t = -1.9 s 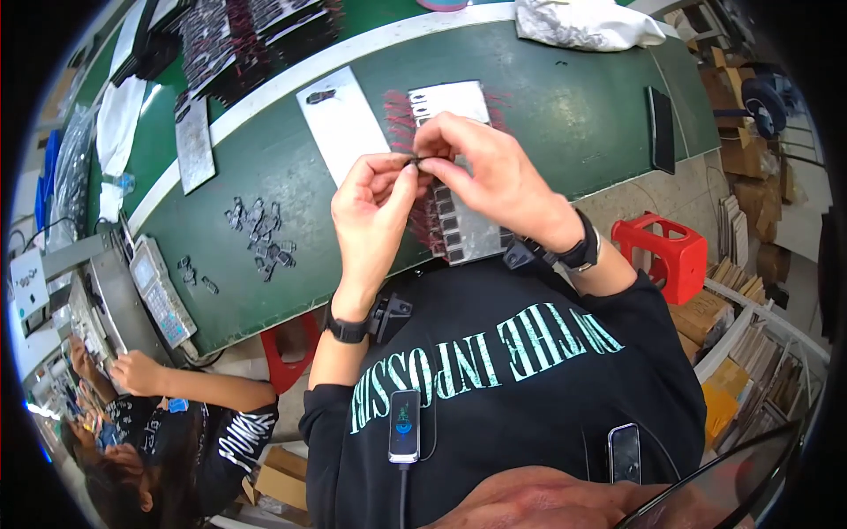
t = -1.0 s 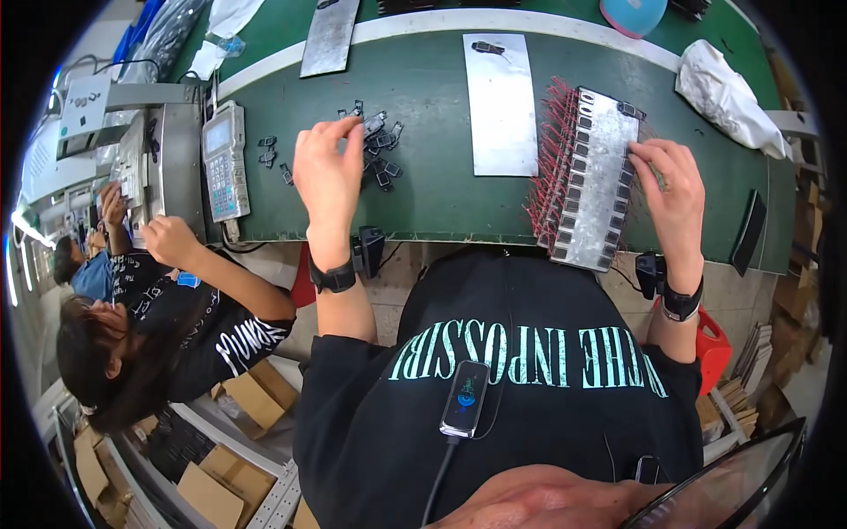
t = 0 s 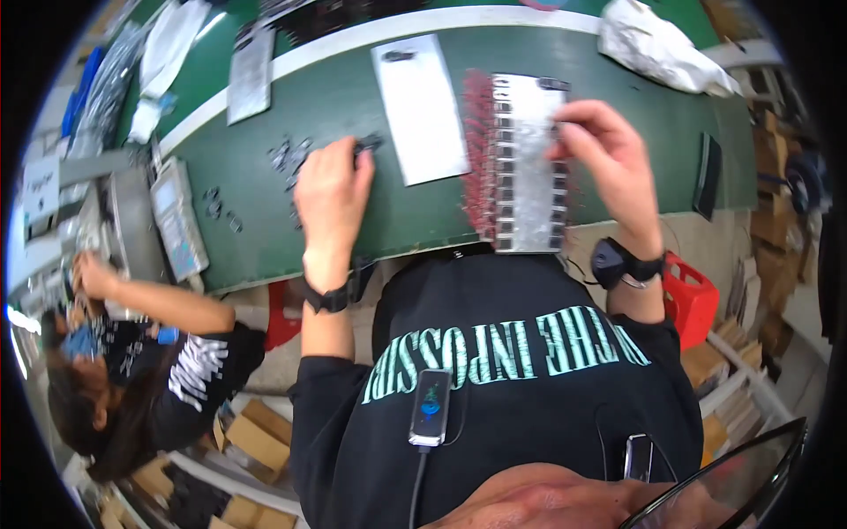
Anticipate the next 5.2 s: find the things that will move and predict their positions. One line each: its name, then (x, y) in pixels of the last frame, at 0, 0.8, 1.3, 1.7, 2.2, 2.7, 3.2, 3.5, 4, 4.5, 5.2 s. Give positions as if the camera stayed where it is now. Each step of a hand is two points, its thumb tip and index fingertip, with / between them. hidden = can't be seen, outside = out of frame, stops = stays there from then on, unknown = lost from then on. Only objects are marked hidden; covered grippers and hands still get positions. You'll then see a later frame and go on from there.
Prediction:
small black plastic housing: (368, 143) (560, 166) (560, 159) (532, 132) (530, 143) (536, 148) (550, 106) stops
small black plastic housing: hidden hidden hidden hidden hidden hidden hidden hidden (312, 163) (468, 112) (497, 130)
tiny speaker with red wires: (556, 127) (556, 127) (556, 128) (556, 128) (556, 128) (556, 128) (556, 128) (560, 127) (568, 121) (479, 147) (495, 132)
tiny speaker with red wires: hidden (558, 116) (610, 95) (539, 131) (531, 143) (537, 148) (550, 106) stops
left hand: (367, 157)/(355, 142) (536, 166)/(546, 145) (538, 165)/(547, 145) (519, 149)/(515, 121) (514, 148)/(519, 134) (515, 153)/(518, 133) (479, 144)/(484, 126) (313, 160)/(312, 147) (311, 168)/(307, 156) (451, 115)/(449, 88) (481, 138)/(487, 122)
right hand: (566, 126)/(554, 115) (566, 118)/(566, 107) (604, 105)/(603, 96) (551, 140)/(548, 127) (545, 144)/(540, 133) (545, 148)/(540, 130) (560, 105)/(561, 96) (566, 137)/(569, 123) (578, 131)/(576, 121) (500, 158)/(494, 144) (515, 136)/(512, 128)

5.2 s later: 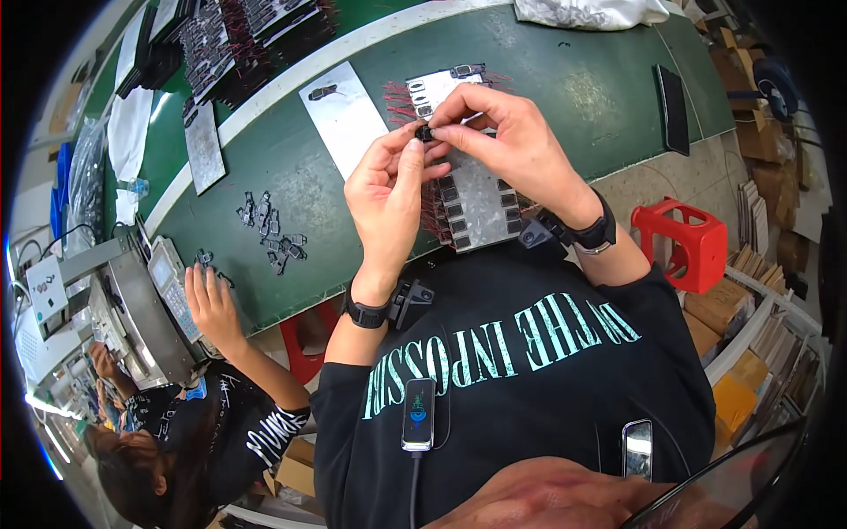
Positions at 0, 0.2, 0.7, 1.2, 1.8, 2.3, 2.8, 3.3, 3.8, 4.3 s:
small black plastic housing: (423, 134) (431, 136) (463, 172) (476, 104) (484, 100) stops
small black plastic housing: hidden hidden hidden hidden hidden hidden (291, 178) (445, 138) (436, 135) (436, 146)
tiny speaker with red wires: (426, 134) (433, 136) (458, 118) (480, 103) stops
tiny speaker with red wires: hidden hidden hidden (490, 142) (504, 141) (516, 105) (536, 120) (449, 137) (440, 136) (439, 146)
left hand: (415, 143)/(419, 125) (420, 145)/(425, 128) (451, 175)/(446, 171) (467, 115)/(458, 106) (381, 159)/(365, 146) (331, 206)/(277, 197) (288, 184)/(284, 180) (437, 157)/(440, 128) (433, 154)/(427, 122) (435, 160)/(434, 122)
right hand: (447, 131)/(443, 124) (450, 134)/(445, 123) (481, 168)/(473, 144) (509, 133)/(506, 121) (511, 137)/(510, 126) (531, 107)/(525, 96) (543, 120)/(533, 105) (464, 142)/(453, 129) (458, 140)/(448, 125) (454, 138)/(447, 133)

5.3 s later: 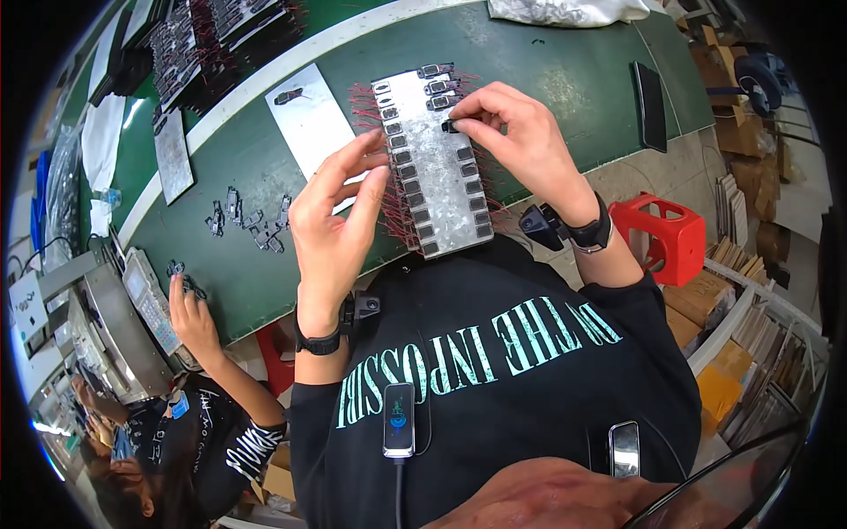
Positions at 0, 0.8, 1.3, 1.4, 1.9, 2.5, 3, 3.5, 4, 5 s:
small black plastic housing: hidden (290, 202) (403, 157) (405, 157) (392, 160) (403, 166) (411, 170) (435, 181) (459, 138) (458, 129)
tiny speaker with red wires: (464, 155) (470, 150) (406, 154) (408, 156) (394, 160) (405, 166) (412, 170) (437, 153) (459, 138) (456, 128)
tiny speaker with red wires: (468, 171) (468, 171) (468, 171) (468, 171) (468, 171) (468, 171) (468, 171) (468, 171) (468, 171) (485, 164)
left hand: (380, 172)/(370, 132) (291, 206)/(284, 200) (390, 162)/(392, 138) (396, 161)/(401, 137) (398, 164)/(403, 135) (398, 171)/(412, 144) (399, 173)/(408, 164) (426, 187)/(421, 181) (411, 189)/(414, 176) (277, 228)/(272, 218)
right hand: (468, 125)/(463, 116) (491, 146)/(487, 134) (427, 158)/(417, 148) (427, 155)/(418, 145) (422, 155)/(413, 145) (428, 162)/(420, 152) (426, 163)/(421, 153) (451, 179)/(445, 165) (479, 142)/(474, 132) (503, 162)/(498, 149)

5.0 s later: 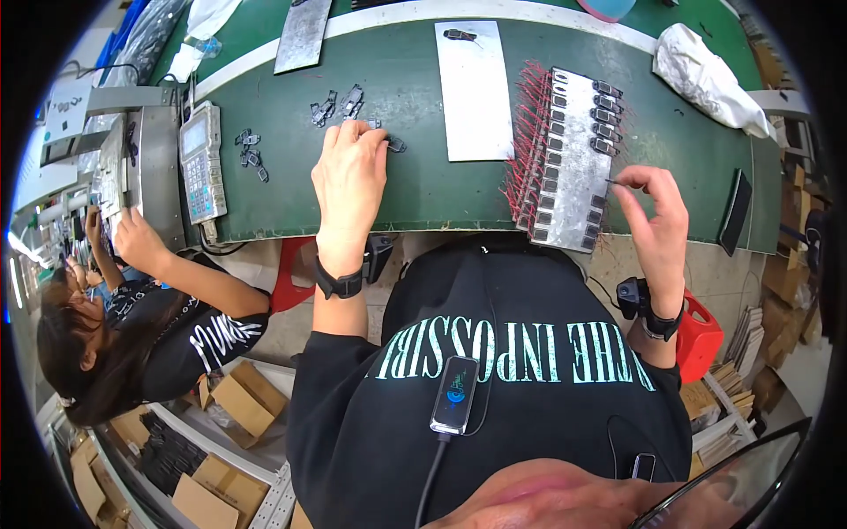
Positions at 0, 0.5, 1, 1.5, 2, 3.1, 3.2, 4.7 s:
small black plastic housing: hidden (380, 162) (450, 114) (540, 136) (529, 133) (535, 151) (536, 151) (592, 158)
tiny speaker with red wires: (611, 185) (650, 171) (567, 159) (553, 137) (531, 134) (536, 151) (537, 151) (592, 158)
left hand: (382, 145)/(382, 134) (373, 152)/(371, 138) (432, 123)/(435, 109) (527, 146)/(538, 123) (526, 147)/(529, 114) (533, 162)/(541, 133) (533, 162)/(542, 134) (346, 133)/(350, 120)
right hand: (620, 192)/(623, 179) (651, 179)/(650, 164) (581, 172)/(572, 158) (566, 144)/(559, 131) (558, 141)/(555, 129) (549, 152)/(554, 144) (550, 153)/(554, 143) (612, 190)/(604, 170)

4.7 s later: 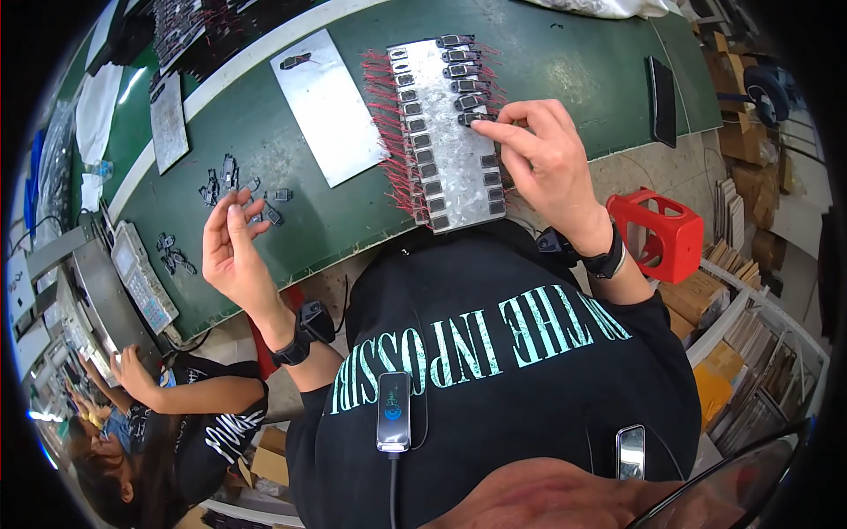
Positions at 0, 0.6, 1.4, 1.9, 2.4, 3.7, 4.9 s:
small black plastic housing: (278, 196) (292, 188) (422, 117) (430, 128) (444, 134) (489, 146) (489, 146)
small black plastic housing: (271, 214) (271, 214) (271, 214) (271, 214) (271, 214) (279, 210) (415, 146)
tiny speaker with red wires: (490, 161) (509, 159) (435, 115) (433, 126) (445, 134) (487, 145) (487, 145)
tiny speaker with red wires: (492, 179) (492, 179) hidden hidden hidden (505, 181) (422, 144)
left hand: (233, 205)/(233, 190) (293, 190)/(293, 176) (405, 126)/(411, 100) unknown
right hand: (510, 142)/(490, 126) (526, 163)/(518, 149) (450, 130)/(447, 115) (457, 128)/(450, 117) (461, 137)/(454, 121) (522, 184)/(515, 171) (441, 149)/(434, 137)

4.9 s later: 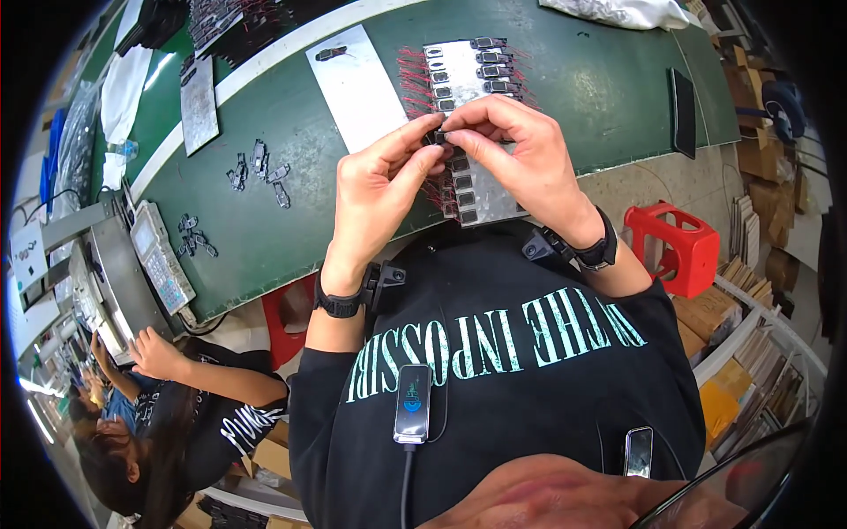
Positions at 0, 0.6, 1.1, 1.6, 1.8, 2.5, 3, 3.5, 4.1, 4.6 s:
small black plastic housing: (434, 136) (442, 141) (454, 148) (452, 140) (451, 141) (480, 162) (505, 152) (510, 153) (510, 153) hidden
small black plastic housing: (278, 173) (278, 173) (278, 173) (278, 173) (278, 173) (278, 173) (278, 173) (284, 173) (390, 134) (467, 153)
tiny speaker with red wires: (441, 134) (445, 140) (455, 148) (453, 140) (452, 141) (484, 147) (504, 152) (509, 153) (509, 153) hidden
tiny speaker with red wires: (522, 192) (522, 192) (522, 192) (522, 192) (522, 192) (522, 192) (522, 192) (525, 192) (528, 168) (475, 154)
left hand: (432, 150)/(433, 116) (439, 154)/(443, 119) (449, 161)/(453, 123) (439, 144)/(450, 125) (439, 142)/(449, 125) (465, 168)/(461, 149) (398, 160)/(401, 145) (279, 187)/(275, 180) (388, 155)/(382, 126) (456, 164)/(455, 125)
right hand: (459, 137)/(452, 127) (458, 140)/(453, 130) (468, 146)/(463, 133) (473, 143)/(463, 133) (475, 141)/(461, 133) (497, 165)/(493, 143) (527, 156)/(523, 143) (542, 192)/(542, 179) (537, 168)/(527, 151) (490, 152)/(484, 139)

